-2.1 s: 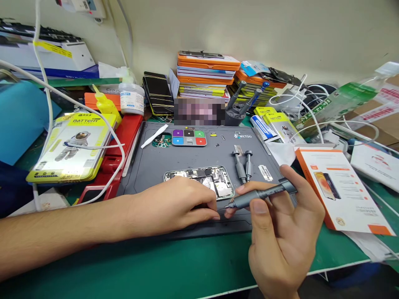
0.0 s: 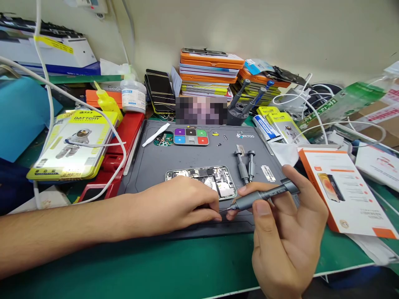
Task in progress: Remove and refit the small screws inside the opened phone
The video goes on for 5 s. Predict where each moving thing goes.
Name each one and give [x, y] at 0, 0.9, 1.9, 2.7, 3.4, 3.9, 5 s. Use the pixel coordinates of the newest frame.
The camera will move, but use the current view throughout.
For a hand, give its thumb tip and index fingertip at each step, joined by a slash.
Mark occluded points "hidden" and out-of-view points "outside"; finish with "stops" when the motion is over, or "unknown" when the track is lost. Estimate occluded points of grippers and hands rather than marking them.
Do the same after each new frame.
grey precision screwdriver: [261, 196] [261, 195] [273, 194] [251, 178] [253, 176] [271, 189] [275, 190]
left hand: [221, 219]/[216, 219] [222, 219]/[215, 219] [224, 218]/[213, 220] [219, 221]/[209, 220] [221, 221]/[210, 222] [228, 220]/[222, 222] [230, 219]/[226, 229]
right hand: [259, 199]/[287, 168] [258, 198]/[286, 168] [271, 196]/[307, 169] [239, 185]/[271, 152] [241, 184]/[269, 152] [274, 188]/[296, 156] [281, 187]/[297, 160]

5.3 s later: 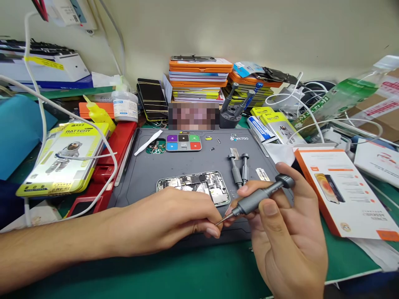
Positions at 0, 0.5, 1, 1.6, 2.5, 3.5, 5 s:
grey precision screwdriver: [259, 197] [256, 198] [266, 192] [240, 184] [227, 185] [277, 202] [267, 201]
left hand: [217, 232]/[215, 242] [220, 240]/[218, 245] [220, 251]/[208, 251] [215, 269]/[202, 256] [220, 267]/[203, 256] [221, 220]/[210, 223] [220, 229]/[222, 230]
right hand: [264, 193]/[277, 165] [262, 190]/[271, 164] [268, 190]/[296, 159] [230, 190]/[251, 159] [234, 194]/[241, 160] [252, 199]/[320, 176] [265, 200]/[296, 166]

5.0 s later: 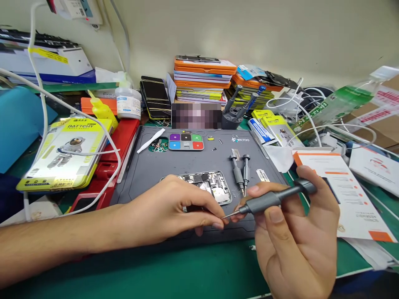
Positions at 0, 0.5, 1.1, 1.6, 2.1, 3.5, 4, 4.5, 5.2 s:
grey precision screwdriver: [271, 200] [268, 198] [284, 193] [270, 187] [247, 181] hidden hidden hidden [282, 204]
left hand: [225, 227]/[225, 228] [225, 227]/[224, 229] [222, 226]/[220, 234] [217, 167]/[207, 186] [191, 146]/[192, 164] [236, 253]/[229, 247] [238, 245]/[236, 248] [229, 227]/[227, 239] [228, 225]/[229, 238]
right hand: [269, 199]/[300, 167] [269, 198]/[294, 167] [286, 191]/[298, 160] [253, 192]/[305, 162] [236, 191]/[264, 159] unknown

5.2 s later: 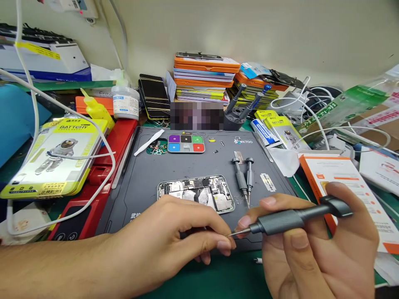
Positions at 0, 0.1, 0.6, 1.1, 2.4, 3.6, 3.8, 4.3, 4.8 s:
grey precision screwdriver: [293, 218] [290, 218] [281, 216] [274, 213] [258, 210] [292, 202] [282, 198] [248, 188] [245, 188]
left hand: [232, 240]/[232, 254] [232, 242]/[233, 254] [233, 246]/[234, 261] [235, 251]/[239, 266] [237, 263]/[241, 272] [229, 263]/[231, 270] [224, 280]/[223, 287] [224, 278]/[216, 282] [226, 281]/[216, 282]
right hand: [291, 218]/[327, 186] [290, 218]/[326, 186] [288, 216]/[311, 180] [283, 211]/[297, 177] [266, 202]/[271, 168] [295, 196]/[314, 166] [265, 201]/[350, 175] [238, 198]/[264, 166] [243, 195]/[265, 164]

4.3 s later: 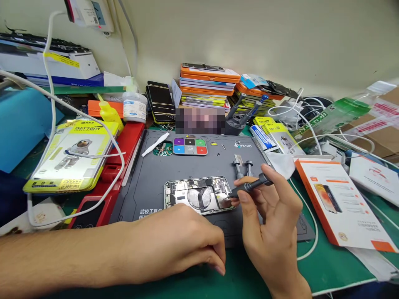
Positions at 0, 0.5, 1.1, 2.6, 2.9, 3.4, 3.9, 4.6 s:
grey precision screwdriver: [249, 187] [246, 187] [244, 187] [276, 210] [275, 208] [274, 203] [279, 205] [270, 204]
left hand: [228, 268]/[220, 273] [230, 270]/[221, 273] [229, 269]/[223, 274] [231, 227]/[228, 231] [235, 225]/[230, 229] [238, 228]/[234, 232] [236, 224]/[236, 230] [236, 230]/[238, 236]
right hand: [239, 196]/[263, 167] [244, 194]/[264, 165] [249, 195]/[265, 166] [263, 214]/[304, 184] [265, 212]/[304, 184] [271, 203]/[297, 174] [274, 208]/[308, 179] [269, 206]/[291, 176]

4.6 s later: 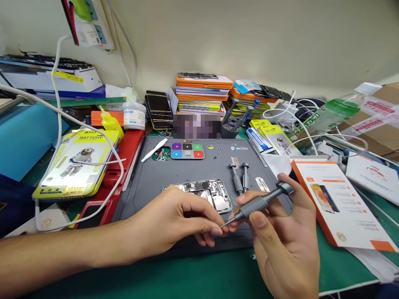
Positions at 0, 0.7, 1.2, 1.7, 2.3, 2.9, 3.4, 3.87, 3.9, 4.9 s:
grey precision screwdriver: [260, 203] [251, 196] [257, 195] [257, 197] [272, 192] [175, 152] [180, 162] [177, 161] [175, 162] [173, 163]
left hand: [228, 229]/[230, 235] [217, 265]/[218, 277] [223, 274]/[210, 279] [218, 273]/[213, 289] [199, 166]/[200, 170] [177, 131]/[175, 138] [166, 135]/[170, 145] [209, 292]/outside [207, 290]/outside outside/[224, 293]
right hand: [258, 206]/[279, 176] [236, 206]/[264, 179] [246, 203]/[278, 174] [246, 205]/[277, 176] [258, 196]/[308, 165] [178, 162]/[181, 129] [181, 173]/[182, 138] [177, 171]/[178, 136] [177, 172]/[177, 137] [177, 170]/[175, 137]

